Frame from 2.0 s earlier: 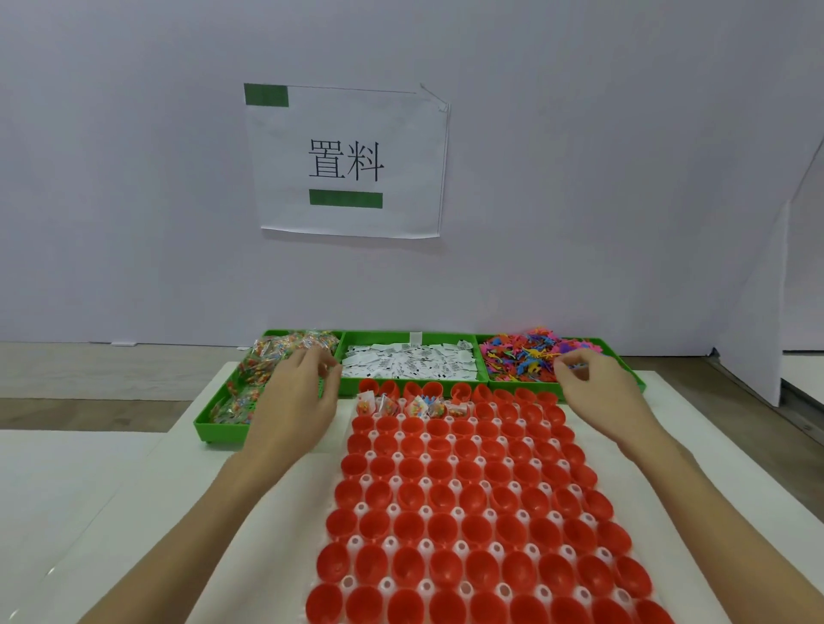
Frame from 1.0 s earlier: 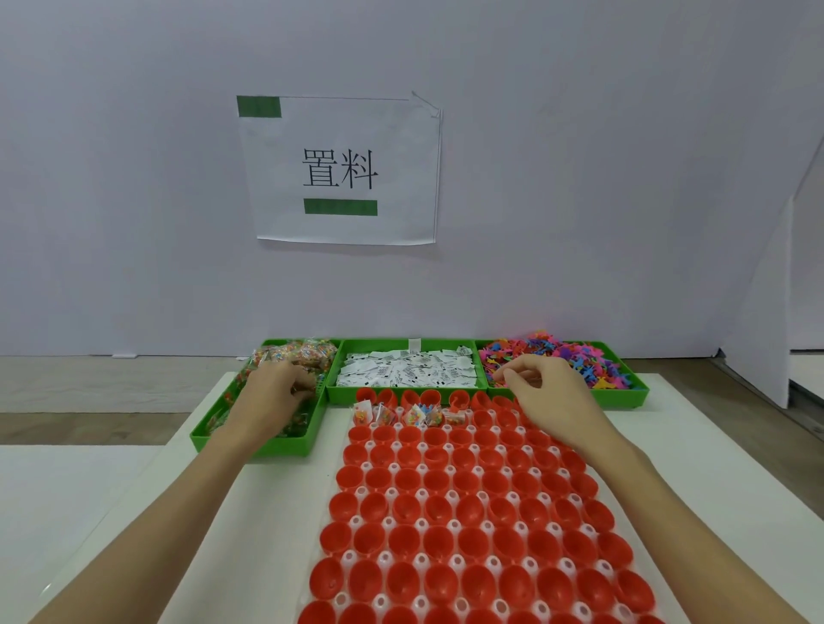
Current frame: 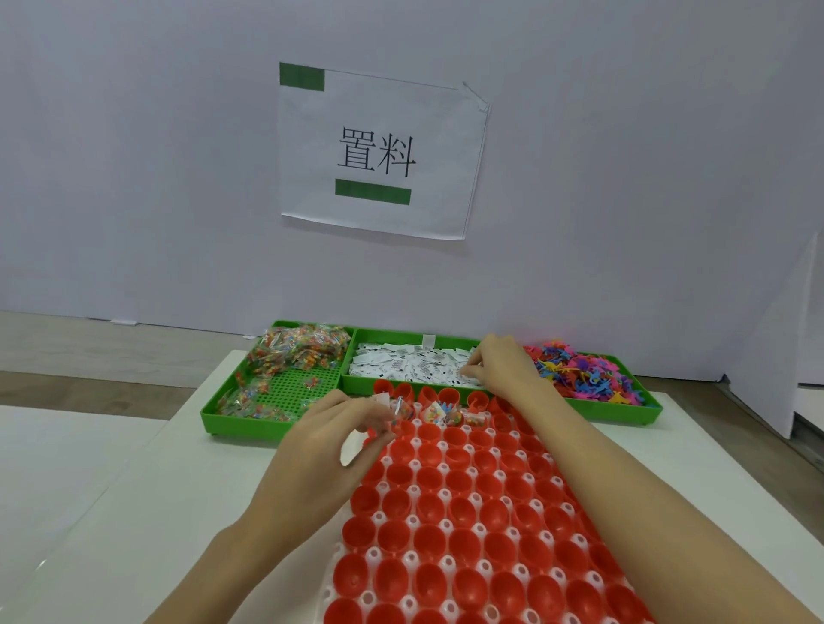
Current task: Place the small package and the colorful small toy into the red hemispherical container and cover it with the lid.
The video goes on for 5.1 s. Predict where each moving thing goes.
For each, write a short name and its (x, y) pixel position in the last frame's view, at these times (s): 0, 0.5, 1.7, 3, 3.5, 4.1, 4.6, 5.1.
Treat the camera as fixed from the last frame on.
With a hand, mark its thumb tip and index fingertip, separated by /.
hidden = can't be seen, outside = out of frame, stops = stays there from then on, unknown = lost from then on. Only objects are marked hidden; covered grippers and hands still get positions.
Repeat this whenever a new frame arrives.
clear bag of colorful candy: (389, 419) (384, 419) (483, 475) (447, 455) (445, 458) (438, 462) stops
small white paper packet: hidden hidden (485, 481) (448, 462) (446, 462) (438, 466) stops
left hand: (389, 439)/(394, 425) (384, 433)/(386, 422) (476, 474)/(468, 468) (443, 456)/(449, 444) (442, 458)/(448, 442) (437, 464)/(441, 452) stops
right hand: (462, 371)/(470, 372) (490, 374)/(495, 386) (497, 470)/(487, 468) (499, 408)/(494, 403) (496, 405)/(492, 396) (557, 386)/(550, 371) (573, 377)/(562, 367) (576, 369)/(568, 362)

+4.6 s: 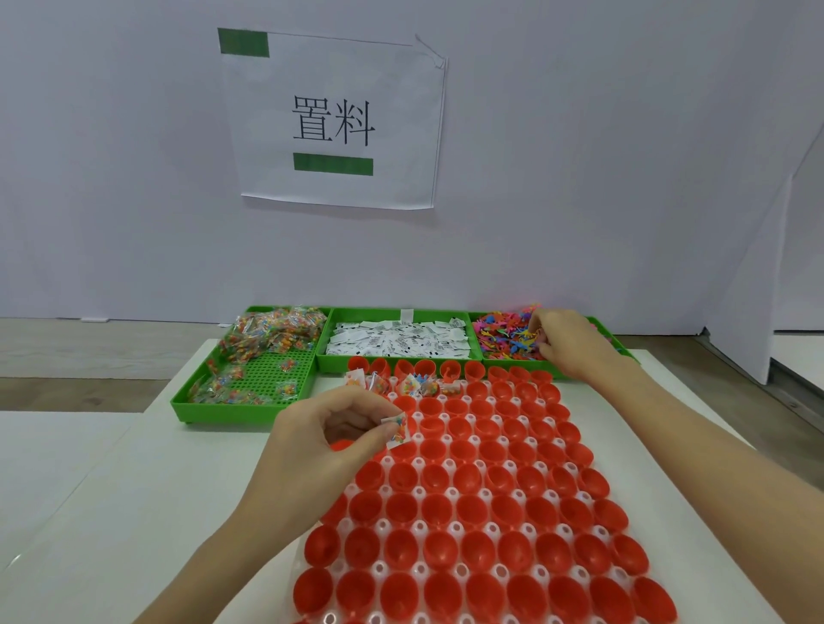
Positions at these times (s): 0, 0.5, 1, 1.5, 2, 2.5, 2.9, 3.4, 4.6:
clear bag of colorful candy: (398, 428) (401, 431) (435, 444) (443, 457) (457, 443) hidden hidden hidden hidden
small white paper packet: (397, 432) (401, 432) (438, 442) (436, 447) (457, 433) (474, 362) (479, 384) stops
small purple plastic toy: hidden (537, 324) (460, 415) (444, 440) (458, 424) hidden hidden hidden hidden
left hand: (395, 431)/(398, 420) (401, 431)/(401, 419) (435, 444)/(434, 427) (443, 458)/(439, 433) (461, 446)/(458, 432) (479, 365)/(470, 364) (480, 387)/(477, 382) (479, 383)/(479, 378) (475, 376)/(476, 360)
right hand: (549, 340)/(538, 331) (549, 331)/(542, 325) (474, 412)/(462, 400) (458, 445)/(441, 431) (468, 440)/(464, 430) (478, 370)/(482, 362) (483, 389)/(485, 381) (484, 385)/(480, 377) (479, 384)/(479, 376)

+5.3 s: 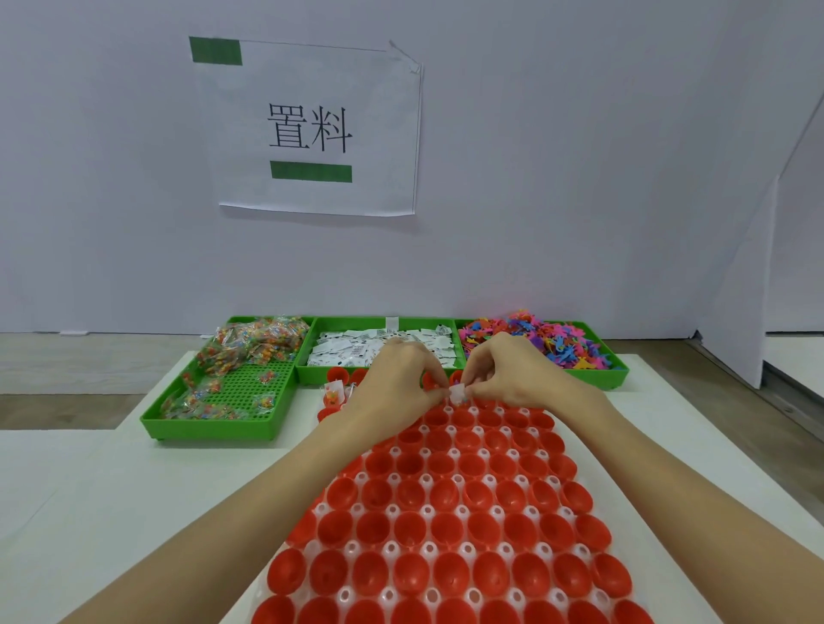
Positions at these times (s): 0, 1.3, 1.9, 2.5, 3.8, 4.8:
clear bag of colorful candy: hidden hidden (275, 384) (305, 427) (299, 428) (355, 455)
small white paper packet: hidden hidden hidden hidden (460, 327) (459, 425)
left hand: (451, 383)/(451, 385) (267, 380)/(279, 365) (281, 390)/(285, 381) (310, 438)/(303, 423) (305, 436)/(301, 425) (358, 467)/(358, 432)
right hand: (467, 390)/(465, 387) (539, 390)/(520, 391) (533, 400)/(518, 405) (446, 352)/(437, 347) (450, 324)/(452, 337) (473, 428)/(457, 426)

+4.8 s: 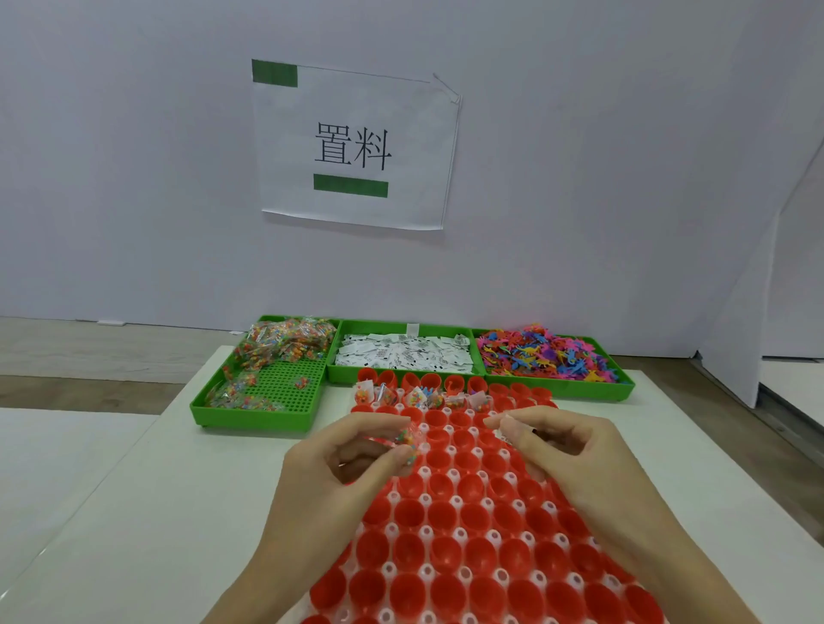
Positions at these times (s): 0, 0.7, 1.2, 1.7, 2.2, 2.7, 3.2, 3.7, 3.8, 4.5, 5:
clear bag of colorful candy: (404, 444) (455, 480) (446, 459) (411, 442) (392, 429) (393, 433) (441, 473) (447, 467) (452, 460) (507, 361) (509, 398)
small white paper packet: (496, 422) (457, 470) (445, 456) (416, 444) (397, 432) (397, 435) (445, 477) (447, 466) (452, 458) (506, 360) hidden
small yellow plastic toy: hidden hidden hidden hidden hidden (498, 341) (468, 452) (445, 457) (451, 449) hidden hidden
left hand: (406, 454)/(408, 424) (460, 498)/(448, 454) (444, 487)/(436, 460) (416, 461)/(408, 449) (395, 447)/(389, 433) (398, 451)/(391, 438) (447, 482)/(432, 460) (444, 484)/(439, 464) (448, 475)/(445, 456) (505, 367)/(503, 350) (512, 398)/(506, 396)
right hand: (509, 425)/(493, 423) (458, 464)/(452, 462) (460, 455)/(445, 445) (497, 401)/(480, 391) (490, 351)/(491, 346) (505, 342)/(502, 343) (473, 448)/(467, 449) (458, 467)/(442, 459) (461, 462)/(449, 456) (510, 370)/(507, 365) (509, 403)/(511, 396)

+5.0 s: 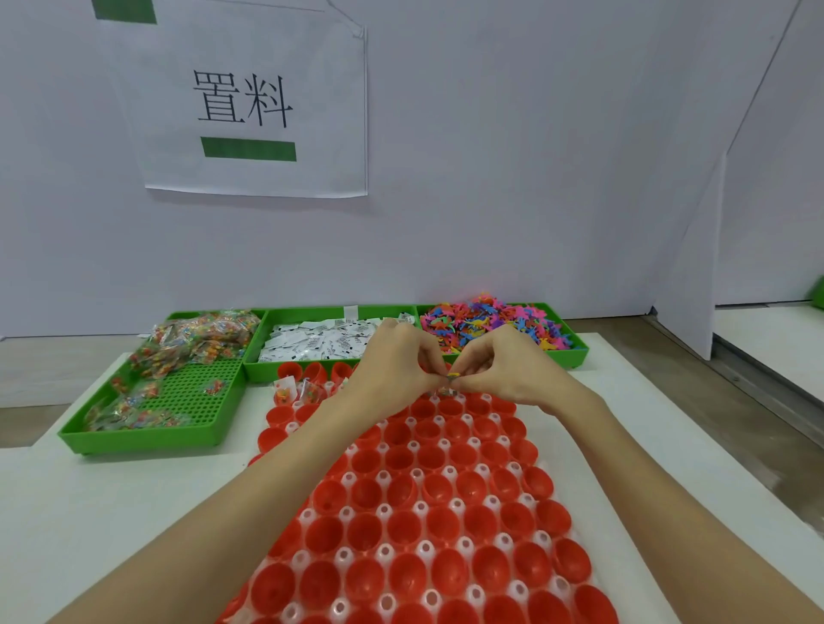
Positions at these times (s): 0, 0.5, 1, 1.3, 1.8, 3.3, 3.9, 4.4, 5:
left hand: (452, 381)/(446, 379) (443, 378)/(445, 374) (431, 368)/(444, 380) (415, 360)/(438, 350) (411, 359)/(438, 342) (254, 344)/(272, 334) (144, 411)/(151, 396) (151, 426)/(160, 419) (138, 432)/(157, 413)
right hand: (451, 386)/(453, 378) (452, 381)/(445, 379) (447, 386)/(444, 379) (453, 381)/(451, 378) (450, 384)/(442, 380) (472, 338)/(447, 348) (405, 383)/(400, 372) (427, 340)/(419, 328) (477, 363)/(452, 360)

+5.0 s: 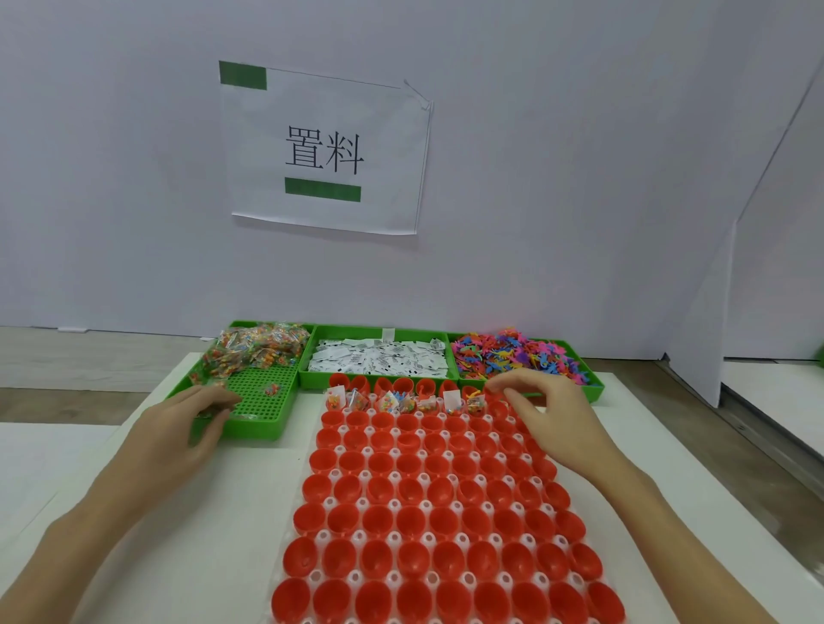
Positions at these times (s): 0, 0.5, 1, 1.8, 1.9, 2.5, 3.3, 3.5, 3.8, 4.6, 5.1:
clear bag of colorful candy: hidden hidden hidden hidden hidden hidden hidden hidden (397, 435) (424, 471) (375, 432)
small white paper packet: hidden hidden hidden hidden hidden hidden (440, 343) (455, 337) (462, 418) (428, 481) (369, 437)
left hand: (218, 421)/(235, 406) (219, 402)/(230, 390) (219, 407)/(230, 395) (240, 409)/(242, 393) (237, 409)/(235, 394) (231, 399)/(239, 383) (246, 393)/(251, 385) (283, 395)/(287, 384) (392, 446)/(394, 425) (422, 479)/(411, 460) (375, 445)/(376, 428)
right hand: (508, 389)/(487, 384) (486, 400)/(471, 376) (470, 407)/(466, 398) (493, 397)/(481, 388) (491, 407)/(479, 400) (442, 360)/(434, 355) (446, 343)/(446, 348) (460, 336)/(468, 341) (471, 416)/(473, 414) (434, 454)/(428, 457) (499, 351)/(488, 350)

